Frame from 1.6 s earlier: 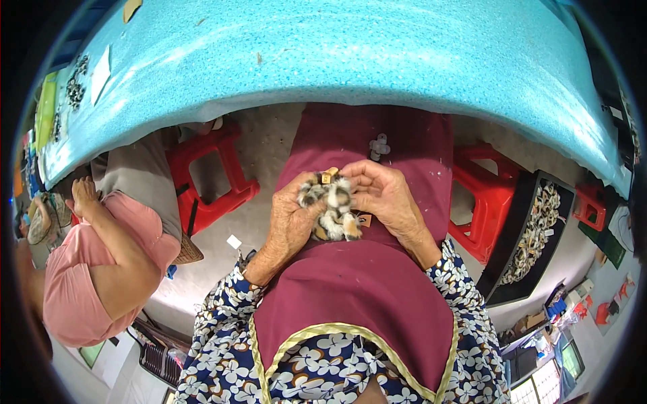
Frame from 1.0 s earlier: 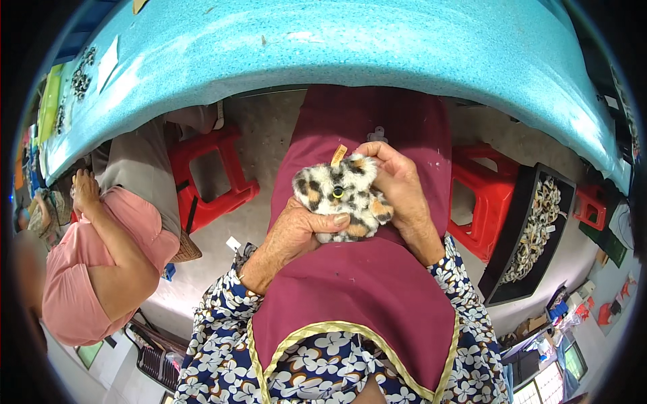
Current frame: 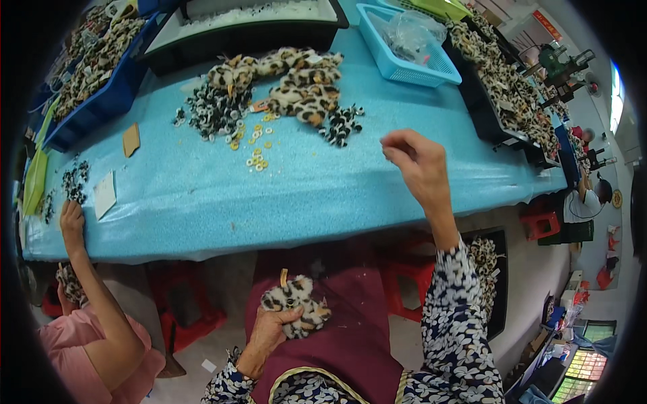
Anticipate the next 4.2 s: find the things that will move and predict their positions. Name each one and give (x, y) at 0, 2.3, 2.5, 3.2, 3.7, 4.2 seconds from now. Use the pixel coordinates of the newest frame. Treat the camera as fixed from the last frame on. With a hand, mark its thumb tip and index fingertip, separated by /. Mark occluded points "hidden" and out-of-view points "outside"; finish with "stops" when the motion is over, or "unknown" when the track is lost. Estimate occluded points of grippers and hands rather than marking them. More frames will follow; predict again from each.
leopard-print plush toy: (296, 306) (319, 305) (320, 303) (316, 302) (297, 321) (303, 336)
left hand: (298, 307)/(301, 293) (322, 311)/(316, 302) (324, 315)/(324, 300) (317, 304)/(314, 291) (315, 317)/(295, 304) (308, 337)/(306, 331)
right hand: (383, 157)/(385, 146) (326, 308)/(326, 306) (335, 285)/(333, 281) (317, 294)/(314, 285) (320, 305)/(321, 306) (320, 340)/(321, 341)

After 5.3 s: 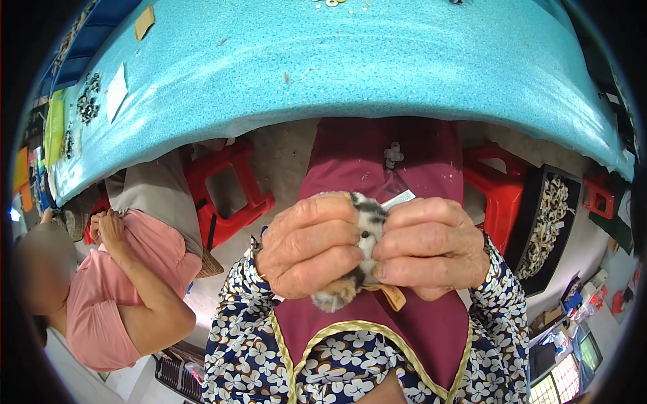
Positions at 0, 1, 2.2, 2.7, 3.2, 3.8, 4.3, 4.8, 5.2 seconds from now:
leopard-print plush toy: (356, 247) (360, 263) (355, 268) (349, 267) (347, 267) (341, 224) (344, 212) (385, 227) (395, 246)
black plastic toy nose: (365, 234) hidden hidden hidden hidden hidden hidden (394, 225) (403, 241)
left hand: (349, 260)/(356, 253) (360, 263)/(378, 247) (368, 272)/(370, 260) (358, 269)/(364, 259) (356, 263)/(358, 247) (340, 222)/(342, 203) (348, 213)/(347, 199) (371, 207)/(388, 213) (385, 245)/(392, 241)
right hand: (384, 270)/(382, 266) (406, 169)/(405, 158) (363, 234)/(358, 225) (361, 240)/(353, 233) (364, 239)/(356, 233) (359, 235)/(360, 221) (363, 210)/(363, 206) (405, 201)/(404, 197) (412, 214)/(408, 207)

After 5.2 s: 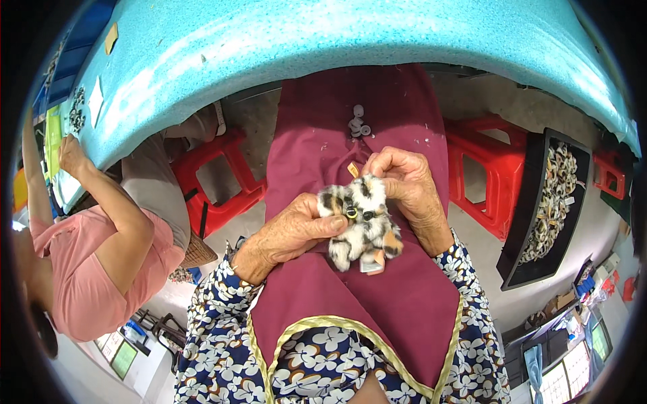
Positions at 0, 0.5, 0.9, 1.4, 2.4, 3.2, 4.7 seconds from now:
leopard-print plush toy: (359, 221) (362, 215) (354, 199) (354, 208) (322, 173) (310, 158) (350, 194)
black plastic toy nose: (368, 215) (383, 214) (379, 198) (380, 205) hidden hidden hidden
left hand: (343, 219)/(357, 216) (355, 218)/(370, 190) (328, 164)/(362, 169) (336, 168)/(364, 177) (304, 155)/(322, 144) (284, 140)/(311, 132) (346, 176)/(365, 172)
right hand: (375, 184)/(375, 177) (367, 181)/(359, 165) (364, 160)/(362, 147) (348, 167)/(341, 157) outside unknown

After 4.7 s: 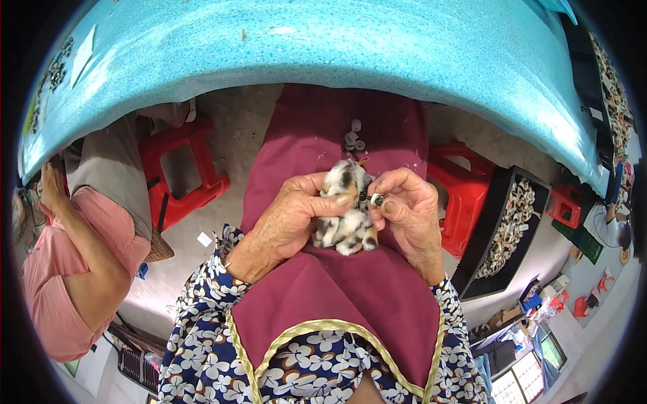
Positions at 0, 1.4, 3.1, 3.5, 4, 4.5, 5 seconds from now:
leopard-print plush toy: (346, 207) (347, 215) (299, 246) (303, 248) (302, 255) (293, 254) (326, 260)
left hand: (347, 190)/(360, 188) (353, 230)/(355, 195) (291, 264)/(287, 258) (294, 254)/(285, 251) (296, 244)/(287, 245) (286, 250)/(288, 240) (310, 251)/(323, 248)
right hand: (382, 202)/(378, 188) (361, 217)/(362, 214) (324, 262)/(313, 262) (326, 246)/(312, 239) (333, 260)/(319, 251) (319, 269)/(319, 261) (357, 198)/(350, 192)

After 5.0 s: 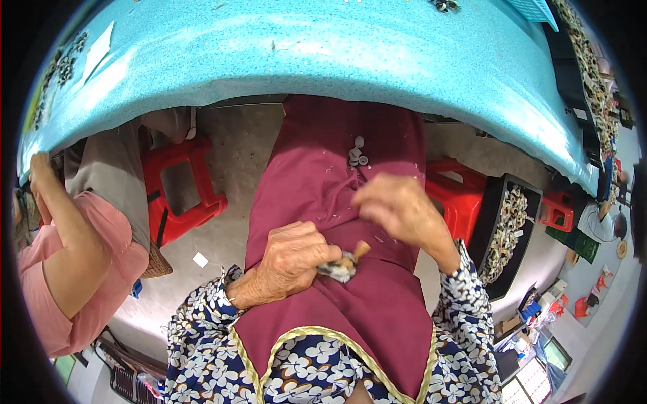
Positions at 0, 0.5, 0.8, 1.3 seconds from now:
white plastic washer: (363, 160) (367, 164) (322, 242) (324, 245)
left hand: (322, 259)/(336, 254) (321, 274)/(333, 263) (319, 272)/(334, 264) (314, 269)/(328, 260)
right hand: (367, 207)/(360, 201) (375, 162)/(374, 148) (325, 246)/(314, 212) (330, 249)/(319, 215)

